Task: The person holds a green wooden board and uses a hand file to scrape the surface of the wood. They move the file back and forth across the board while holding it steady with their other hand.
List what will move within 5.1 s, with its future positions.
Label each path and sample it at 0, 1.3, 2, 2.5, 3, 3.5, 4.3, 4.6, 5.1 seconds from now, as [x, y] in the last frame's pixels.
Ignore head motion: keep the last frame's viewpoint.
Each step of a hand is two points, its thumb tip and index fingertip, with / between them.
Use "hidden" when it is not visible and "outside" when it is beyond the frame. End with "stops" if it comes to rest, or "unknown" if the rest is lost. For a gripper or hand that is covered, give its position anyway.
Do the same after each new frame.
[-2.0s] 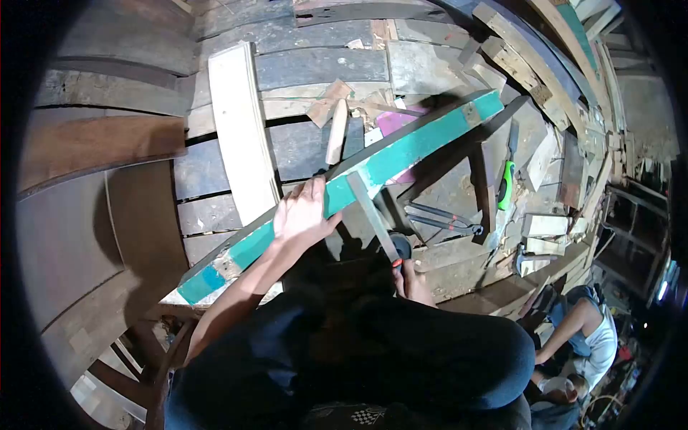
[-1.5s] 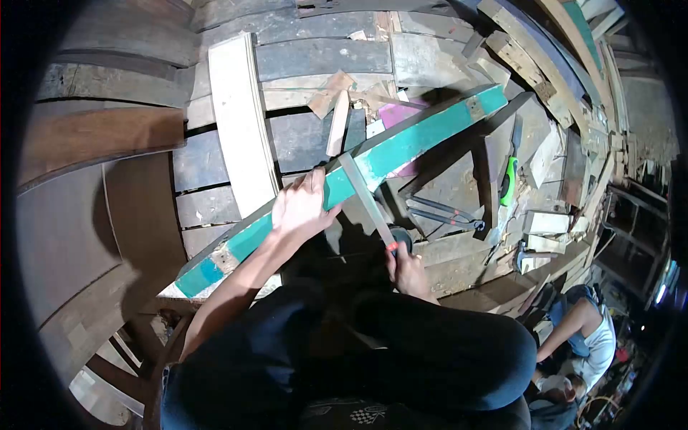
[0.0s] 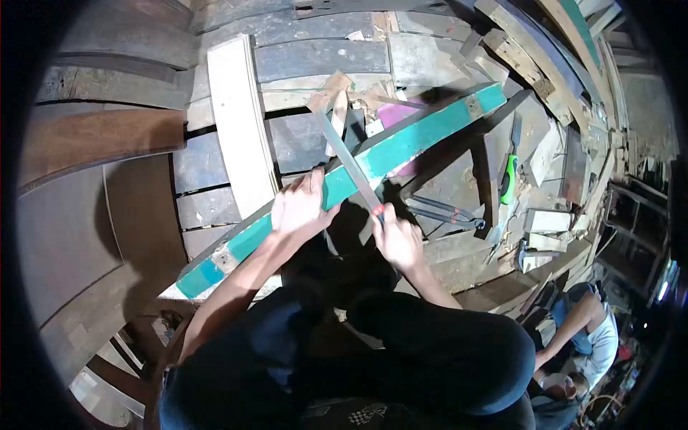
hand file with red and black handle: [359, 181] [382, 221] [378, 221] [382, 226] [378, 222] [370, 204] [376, 222] [355, 187] [357, 186]
right hand: [375, 217]/[386, 215] [396, 255]/[406, 251] [390, 257]/[401, 255] [392, 260]/[403, 253] [390, 260]/[401, 255] [384, 246]/[396, 242] [390, 258]/[403, 252] [374, 230]/[385, 227] [372, 230]/[384, 231]

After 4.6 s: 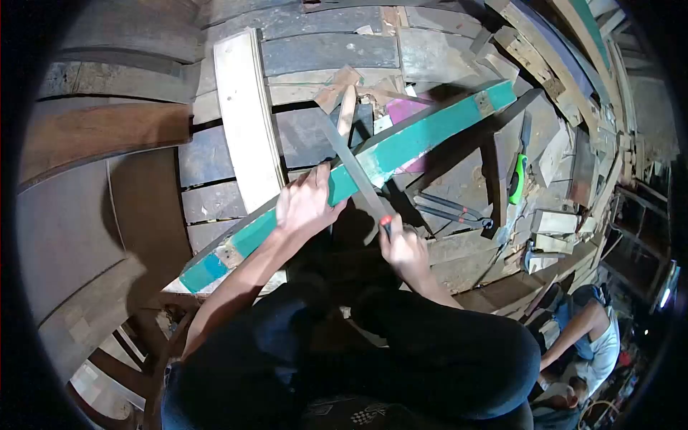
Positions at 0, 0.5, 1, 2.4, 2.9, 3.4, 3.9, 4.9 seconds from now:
hand file with red and black handle: [362, 183] [364, 182] [384, 191] [382, 213] [363, 184] [354, 169] [357, 162] [374, 197]
left hand: [342, 198]/[324, 165] [340, 200]/[323, 172] [321, 210]/[302, 168] [319, 208]/[299, 178] [321, 212]/[299, 184] [323, 207]/[300, 177] [322, 212]/[300, 179] [322, 211]/[301, 184]
right hand: [381, 227]/[392, 225] [379, 227]/[391, 228] [404, 239]/[399, 236] [397, 257]/[401, 248] [384, 230]/[386, 223] [378, 212]/[381, 209] [375, 207]/[379, 207] [389, 242]/[394, 232]

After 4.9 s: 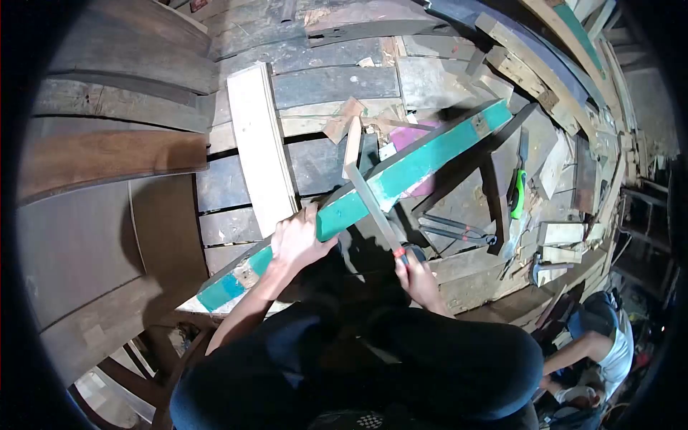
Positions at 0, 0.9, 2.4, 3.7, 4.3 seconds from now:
hand file with red and black handle: [382, 220] [364, 194] [364, 194] [379, 181] [394, 220]
right hand: [396, 262]/[401, 253] [448, 262]/[445, 251] [460, 384]/[448, 384] [399, 236]/[407, 225] [403, 273]/[411, 251]

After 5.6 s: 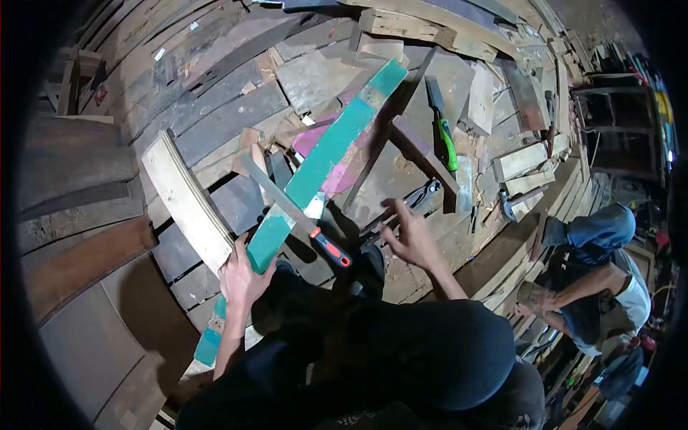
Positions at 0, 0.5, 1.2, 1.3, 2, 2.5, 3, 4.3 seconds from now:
green wooden board: [292, 200] [293, 195] [286, 193] [286, 194] [280, 197] stops
hand file with red and black handle: [292, 210] [292, 210] [284, 203] [280, 203] [284, 208] [315, 202] [315, 164] [332, 183]
left hand: [271, 258]/[244, 234] [270, 260]/[247, 238] [263, 258]/[242, 240] [259, 257]/[241, 233] [253, 253]/[241, 223] [246, 245]/[231, 218] [259, 254]/[230, 222] [259, 253]/[232, 222]
right hand: [381, 227]/[385, 207] [377, 221]/[386, 208] [304, 240]/[313, 227] [306, 235]/[314, 226] [315, 244]/[322, 231] [345, 244]/[352, 234] [338, 204]/[346, 192] [357, 225]/[364, 216]

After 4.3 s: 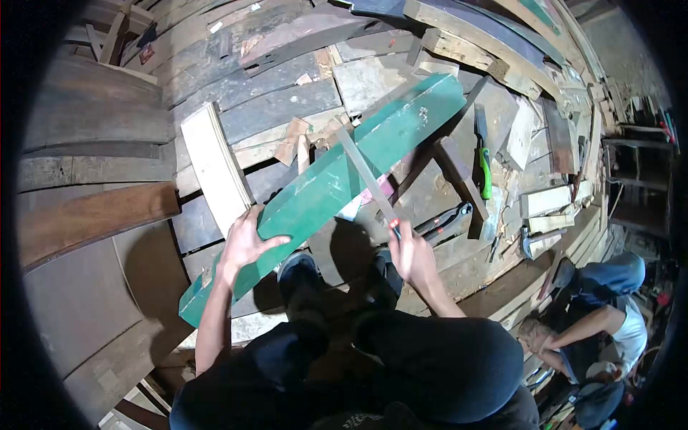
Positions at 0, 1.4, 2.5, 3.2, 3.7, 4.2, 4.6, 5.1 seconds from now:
hand file with red and black handle: [375, 189] [374, 181] [383, 185] [384, 200] [385, 188] [395, 186] [366, 159] [371, 163]
right hand: [391, 233]/[399, 226] [395, 222]/[404, 216] [407, 225]/[413, 216] [409, 240]/[416, 232] [406, 227]/[414, 220] [425, 225]/[430, 216] [390, 196]/[401, 192] [393, 199]/[402, 192]

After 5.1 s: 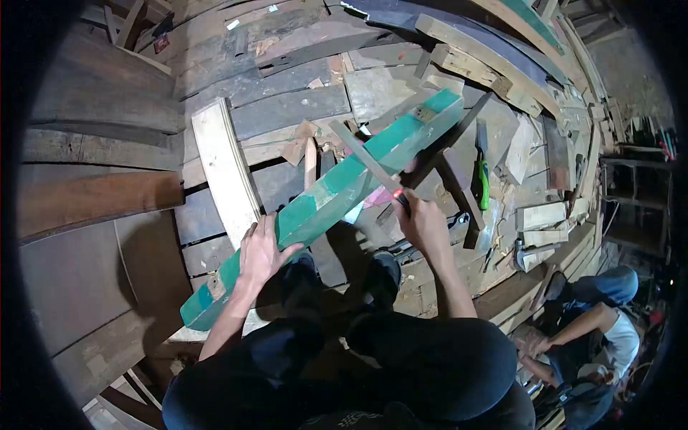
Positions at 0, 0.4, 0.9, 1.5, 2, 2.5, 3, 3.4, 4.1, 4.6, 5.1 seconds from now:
hand file with red and black handle: [376, 169] [396, 189] [386, 169] [400, 173] [391, 156] [396, 148] [397, 147] [412, 173] [402, 160] [401, 183] [407, 178]
right hand: [396, 204]/[405, 197] [414, 226]/[421, 219] [408, 204]/[415, 201] [427, 220]/[429, 198] [413, 201]/[411, 173] [419, 188]/[415, 163] [419, 189]/[415, 165] [435, 223]/[433, 196] [421, 207]/[420, 181] [416, 233]/[418, 207] [421, 228]/[424, 204]

